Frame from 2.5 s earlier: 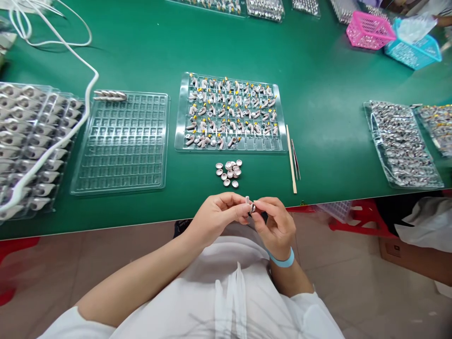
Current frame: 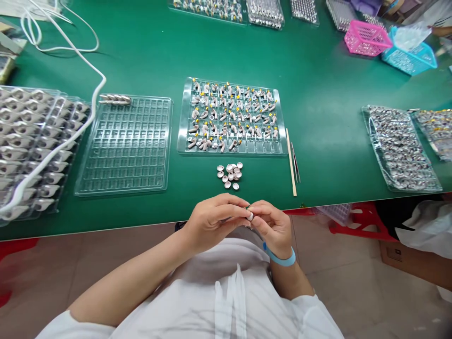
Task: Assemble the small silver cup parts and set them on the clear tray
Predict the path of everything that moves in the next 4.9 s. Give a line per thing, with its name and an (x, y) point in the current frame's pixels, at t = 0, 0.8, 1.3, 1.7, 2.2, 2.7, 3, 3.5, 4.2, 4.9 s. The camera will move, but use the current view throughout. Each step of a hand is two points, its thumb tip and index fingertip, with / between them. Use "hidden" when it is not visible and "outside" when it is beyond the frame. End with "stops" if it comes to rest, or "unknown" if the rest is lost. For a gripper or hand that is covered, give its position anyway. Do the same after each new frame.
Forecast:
small silver earbud-shaped assembly: (250, 216) (252, 214) (249, 216) (249, 217) (248, 219) (247, 220) (245, 218) (246, 212) (245, 212) (243, 209)
left hand: (247, 219)/(252, 219) (243, 217)/(251, 218) (241, 218)/(251, 220) (242, 219)/(251, 222) (240, 220)/(250, 223) (240, 220)/(249, 224) (238, 218)/(246, 221) (237, 216)/(249, 215) (236, 215)/(246, 214) (236, 215)/(243, 212)
right hand: (254, 220)/(251, 212) (256, 216)/(250, 210) (253, 218)/(250, 211) (252, 220)/(248, 213) (251, 223)/(250, 215) (250, 223)/(246, 215) (249, 223)/(244, 215) (247, 221)/(245, 211) (246, 219)/(244, 212) (245, 217)/(244, 209)

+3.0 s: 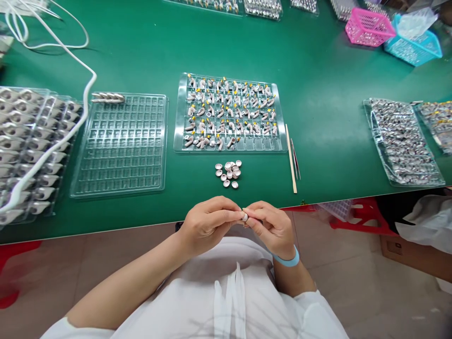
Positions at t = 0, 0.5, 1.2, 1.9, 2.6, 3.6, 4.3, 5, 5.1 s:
left hand: (237, 217)/(245, 221) (236, 215)/(248, 214) (235, 215)/(246, 213) (235, 214)/(243, 211) (244, 220)/(247, 203) (244, 220)/(246, 206) stops

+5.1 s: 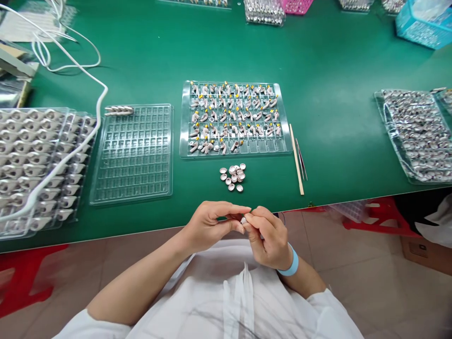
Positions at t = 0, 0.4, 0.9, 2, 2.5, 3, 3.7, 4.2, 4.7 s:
small silver earbud-shaped assembly: (244, 220) (247, 218) (256, 218) (255, 216) (252, 217) stops
left hand: (244, 225)/(251, 213) (248, 225)/(254, 210) (252, 223)/(254, 218) (247, 223)/(260, 220) (239, 227)/(255, 220) (237, 226)/(254, 220) (240, 223)/(253, 219) (239, 222)/(251, 219) (241, 220)/(253, 213)
right hand: (251, 226)/(243, 221) (254, 224)/(247, 217) (260, 223)/(256, 212) (260, 218)/(256, 213) (256, 220)/(253, 213) (256, 220)/(252, 215) (255, 221)/(251, 215) (255, 222)/(250, 215) (253, 224)/(251, 214)

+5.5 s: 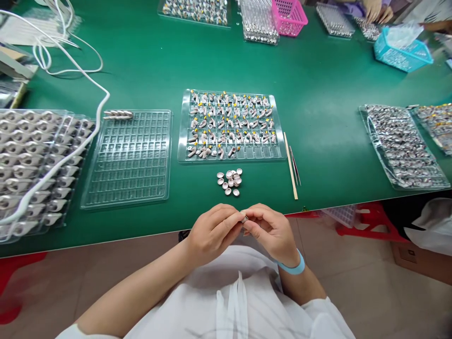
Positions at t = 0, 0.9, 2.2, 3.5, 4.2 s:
small silver earbud-shaped assembly: (244, 218) (247, 214) (246, 228) (245, 225) (244, 224)
left hand: (239, 224)/(249, 216) (238, 219)/(253, 211) (245, 233)/(252, 217) (240, 228)/(254, 216) (241, 228)/(250, 216)
right hand: (247, 225)/(240, 216) (252, 219)/(242, 209) (252, 235)/(244, 219) stops

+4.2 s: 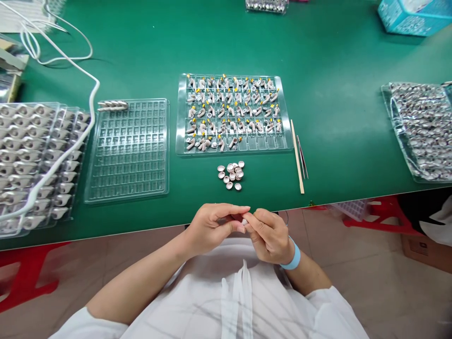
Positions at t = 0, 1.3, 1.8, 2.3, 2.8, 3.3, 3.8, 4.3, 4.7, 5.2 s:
small silver earbud-shaped assembly: (244, 222) (99, 101) (125, 109) (127, 106) stops
silver part with yellow tab: (234, 142) (234, 142) (234, 142) (234, 142) (234, 142) (234, 142) (232, 145) (239, 176) (244, 207) (244, 219)
small white ring: hidden (213, 207) (213, 207) (213, 207) (213, 207) (213, 207) (222, 207) (231, 206) (240, 205) (242, 209)
left hand: (242, 224)/(252, 212) (102, 108)/(96, 102) (122, 96)/(123, 98) (133, 103)/(130, 104) (132, 105)/(124, 108) (218, 180)/(223, 171) (221, 179)/(227, 175) (222, 187)/(231, 179) (239, 211)/(242, 207) (233, 224)/(249, 222)
right hand: (252, 229)/(244, 215) (250, 202)/(242, 191) (250, 204)/(243, 191) (251, 204)/(243, 192) (253, 201)/(243, 193) (260, 183)/(249, 175) (234, 143)/(230, 142) (247, 174)/(243, 170) (256, 212)/(251, 209) (246, 221)/(245, 220)

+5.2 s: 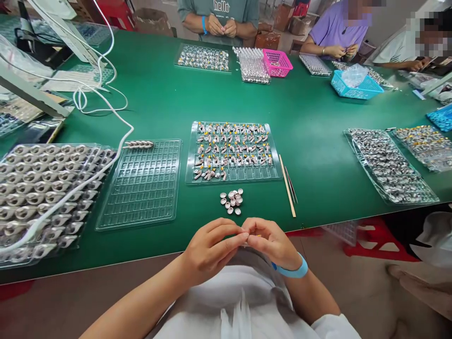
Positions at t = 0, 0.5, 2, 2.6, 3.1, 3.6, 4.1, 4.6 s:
silver part with yellow tab: (246, 237) (250, 234) (241, 241) (258, 230) (259, 229) (252, 233) (257, 224) (253, 223)
small round silver cup: (238, 212) (238, 212) (238, 212) (238, 212) (241, 212) (243, 218) (239, 218) (246, 231)
small white ring: (243, 230) (245, 234) (216, 231) hidden hidden hidden hidden hidden
left hand: (236, 243)/(251, 238) (237, 235)/(250, 230) (221, 229)/(223, 235) (229, 215)/(231, 212) (241, 215)/(242, 217) (242, 223)/(245, 219) (240, 224)/(244, 218) (246, 229)/(251, 221)
right hand: (247, 239)/(246, 240) (247, 234)/(250, 239) (240, 240)/(242, 245) (258, 228)/(259, 235) (259, 228)/(259, 233) (251, 235)/(248, 237) (256, 225)/(255, 230) (255, 221)/(255, 225)

